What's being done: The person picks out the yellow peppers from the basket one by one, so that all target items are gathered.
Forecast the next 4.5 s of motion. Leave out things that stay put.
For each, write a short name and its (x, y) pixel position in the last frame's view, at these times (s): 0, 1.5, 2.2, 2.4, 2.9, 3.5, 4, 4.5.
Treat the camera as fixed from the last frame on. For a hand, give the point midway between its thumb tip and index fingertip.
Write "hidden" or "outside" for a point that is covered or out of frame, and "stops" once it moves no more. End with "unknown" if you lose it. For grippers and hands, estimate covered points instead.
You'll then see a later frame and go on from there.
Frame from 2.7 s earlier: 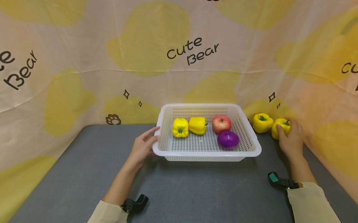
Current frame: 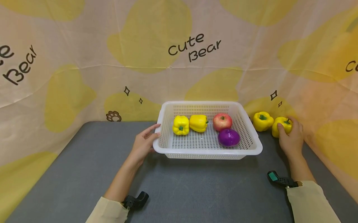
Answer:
right hand: (284, 120) (289, 120) (292, 118) (296, 115) (294, 103) (283, 97) (268, 92) (246, 82)

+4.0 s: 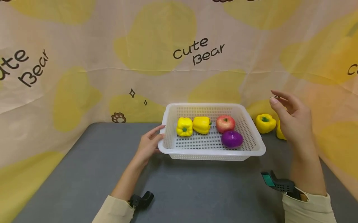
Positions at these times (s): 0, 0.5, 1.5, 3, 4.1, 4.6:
right hand: (270, 95) (249, 85) (201, 102) (178, 129) stops

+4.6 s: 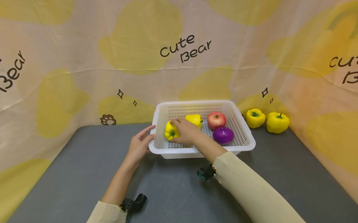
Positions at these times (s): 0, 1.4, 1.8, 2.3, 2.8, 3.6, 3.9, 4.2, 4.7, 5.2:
yellow bell pepper: (172, 131) (171, 137) (170, 137) (169, 137) (171, 129) (200, 120) (226, 120) (230, 119) (249, 113) (257, 115)
right hand: (169, 132) (169, 124) (163, 131) (163, 135) (166, 130) (196, 120) (221, 118) (229, 117) (248, 112) (255, 112)

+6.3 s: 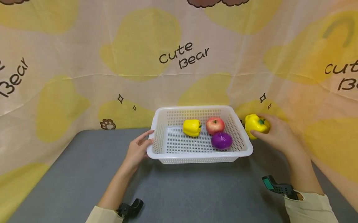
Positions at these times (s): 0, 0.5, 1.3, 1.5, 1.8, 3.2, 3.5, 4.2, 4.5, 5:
yellow bell pepper: (257, 126) (256, 130) (253, 134) (252, 134) (251, 135) (247, 134) stops
right hand: (253, 123) (252, 127) (246, 132) (245, 133) (242, 133) stops

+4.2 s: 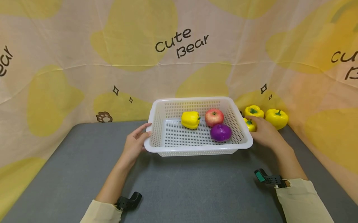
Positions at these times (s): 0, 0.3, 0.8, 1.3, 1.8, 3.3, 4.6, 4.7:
yellow bell pepper: (248, 127) (248, 127) (248, 127) (249, 127) (250, 126) (257, 127) (266, 122) (266, 122)
right hand: (242, 125) (242, 125) (242, 124) (242, 124) (242, 123) (253, 123) (262, 116) (263, 116)

